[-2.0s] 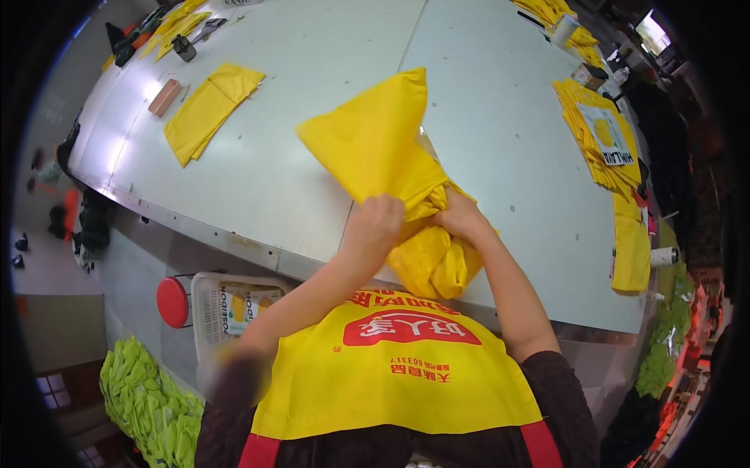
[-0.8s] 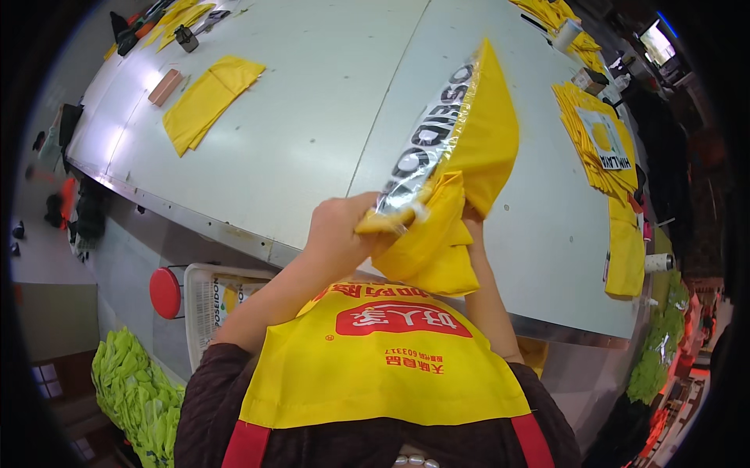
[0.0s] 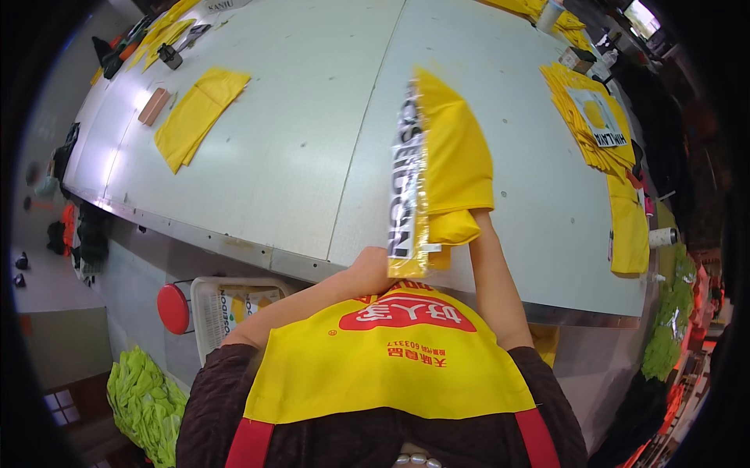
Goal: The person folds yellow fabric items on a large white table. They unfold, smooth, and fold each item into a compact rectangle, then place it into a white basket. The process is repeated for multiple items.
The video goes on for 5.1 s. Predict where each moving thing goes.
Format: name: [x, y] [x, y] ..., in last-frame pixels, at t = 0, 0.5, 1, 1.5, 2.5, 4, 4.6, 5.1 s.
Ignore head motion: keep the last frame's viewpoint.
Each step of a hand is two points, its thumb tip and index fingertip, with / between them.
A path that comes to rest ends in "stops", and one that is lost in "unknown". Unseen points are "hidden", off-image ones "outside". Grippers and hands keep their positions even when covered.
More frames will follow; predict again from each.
yellow POSEIDON packaging pouch: [443, 166] [426, 161] [409, 155] [416, 160] [384, 153] [382, 154] [389, 169] [381, 161]
folded yellow raincoat: hidden hidden [434, 220] [420, 216] [433, 209] [408, 212] [382, 218] [360, 203]
left hand: [403, 271]/[399, 265] [443, 275]/[443, 267] [422, 196]/[417, 171] [413, 186]/[409, 172] [406, 187]/[406, 180] [388, 199]/[392, 189] [343, 204]/[350, 167] [339, 216]/[340, 202]

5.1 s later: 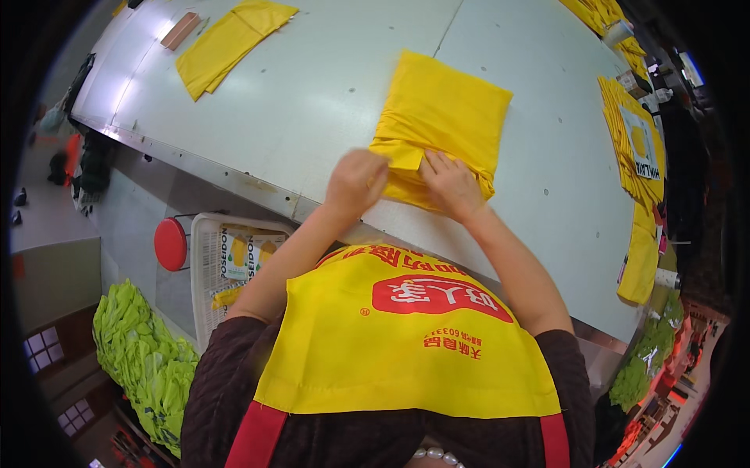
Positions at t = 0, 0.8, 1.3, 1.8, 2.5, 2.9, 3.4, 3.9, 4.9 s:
yellow POSEIDON packaging pouch: [439, 126] [435, 135] [425, 136] [418, 148] [424, 140] [431, 143] [434, 148] [429, 145] [442, 136]
left hand: [383, 175]/[388, 160] [388, 202]/[386, 199] [416, 238]/[419, 228] [432, 214]/[428, 211] [437, 201]/[437, 195] [464, 202]/[456, 199] [466, 201]/[458, 199] [394, 153]/[383, 137] [452, 147]/[456, 140]
right hand: [434, 179]/[425, 163] [423, 190]/[404, 177] [408, 179]/[387, 173] [434, 176]/[424, 135] [465, 198]/[460, 194] [475, 186]/[483, 173] [490, 202]/[490, 212] [475, 201]/[480, 208] [468, 244]/[504, 187]

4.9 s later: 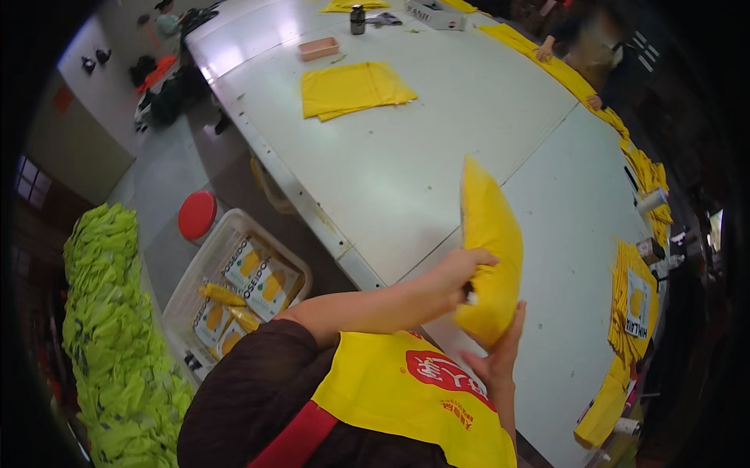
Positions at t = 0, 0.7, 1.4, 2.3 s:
yellow POSEIDON packaging pouch: [490, 252] [446, 268] [220, 251] hidden
left hand: [495, 260]/[497, 258] [417, 275]/[388, 241] [196, 280]/[199, 283] [406, 374]/[415, 371]
right hand: [472, 338]/[516, 304] [478, 315]/[494, 295] [252, 248]/[253, 221] [360, 426]/[361, 428]

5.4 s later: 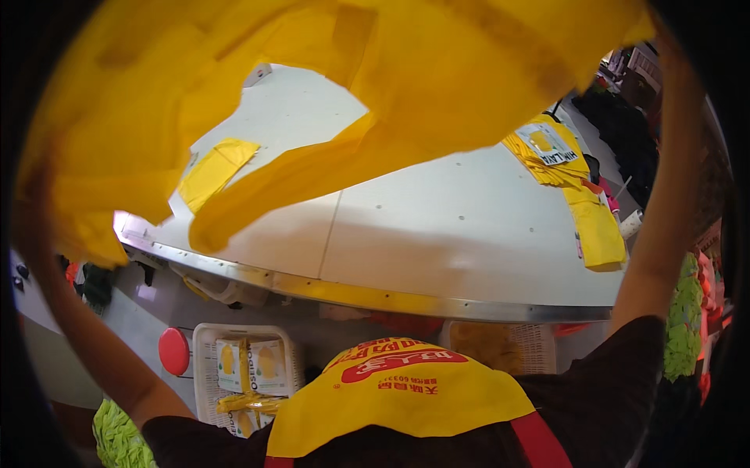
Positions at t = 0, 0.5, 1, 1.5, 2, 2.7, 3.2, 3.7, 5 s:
large yellow raincoat: [387, 82] [407, 207] [384, 198] [374, 211] [443, 212] [462, 212] [460, 203] [442, 210] [443, 203]
left hand: [78, 187]/[68, 175] [279, 259]/[280, 254] [280, 254]/[281, 248] [262, 326]/[269, 317] [372, 214]/[377, 195] [509, 198]/[496, 202] [490, 207]/[488, 214] [495, 224]/[485, 215] [507, 214]/[507, 221]
right hand: [673, 76]/[668, 62] [498, 338]/[501, 336] [504, 196]/[511, 201] [553, 242]/[564, 243] [539, 231]/[554, 232] [504, 265]/[507, 250] [498, 272]/[500, 256] [497, 273]/[502, 254] [518, 214]/[520, 213]

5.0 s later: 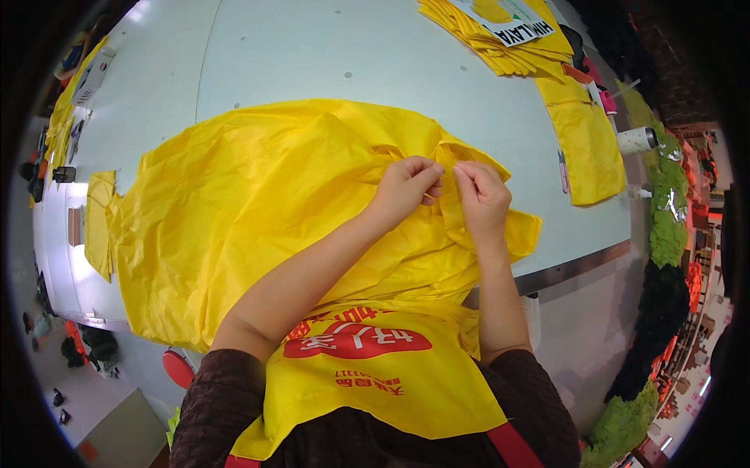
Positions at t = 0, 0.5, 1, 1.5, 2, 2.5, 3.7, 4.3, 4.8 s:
large yellow raincoat: [305, 211] [312, 214] [304, 211] [296, 212] [287, 214] [288, 215] [244, 239] [241, 230] [195, 247]
small thread snips: [564, 172] [564, 172] [559, 167] [439, 220] [434, 189] [449, 186] [538, 170] stops
left hand: [439, 167]/[441, 175] [420, 166]/[418, 172] [413, 181]/[413, 183] [409, 183]/[410, 184] [408, 182]/[408, 184] [406, 187]/[406, 189] [141, 287]/[141, 287] [126, 224]/[117, 231] [86, 256]/[93, 252]
right hand: [459, 169]/[462, 165] [520, 164]/[520, 161] [560, 174]/[558, 177] [455, 209]/[432, 219] [442, 183]/[433, 201] [462, 177]/[451, 196] [431, 136]/[446, 133] [195, 150]/[201, 143] [602, 28]/[604, 33]

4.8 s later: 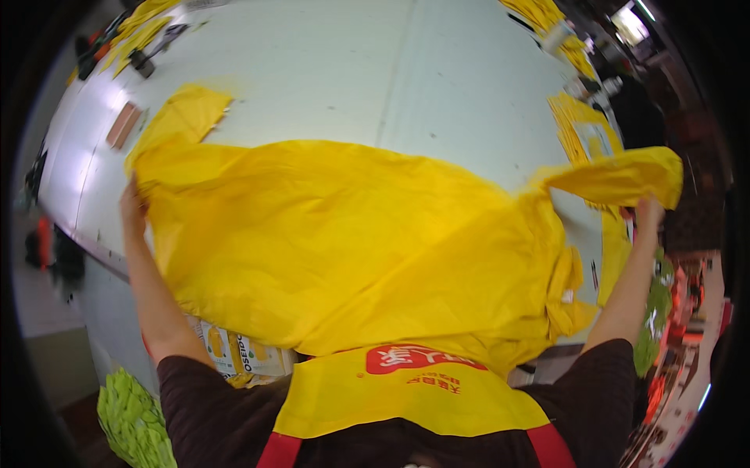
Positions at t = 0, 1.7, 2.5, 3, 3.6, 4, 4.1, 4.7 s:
large yellow raincoat: [357, 246] [374, 206] [389, 205] [386, 212] [372, 194] [348, 207] [347, 212] [354, 205]
right hand: [648, 189]/[647, 191] [649, 160]/[647, 161] [545, 151]/[553, 139] [538, 200]/[553, 190] [525, 274]/[538, 256] [527, 301]/[536, 279] [531, 297]/[539, 275] [560, 273]/[564, 263]

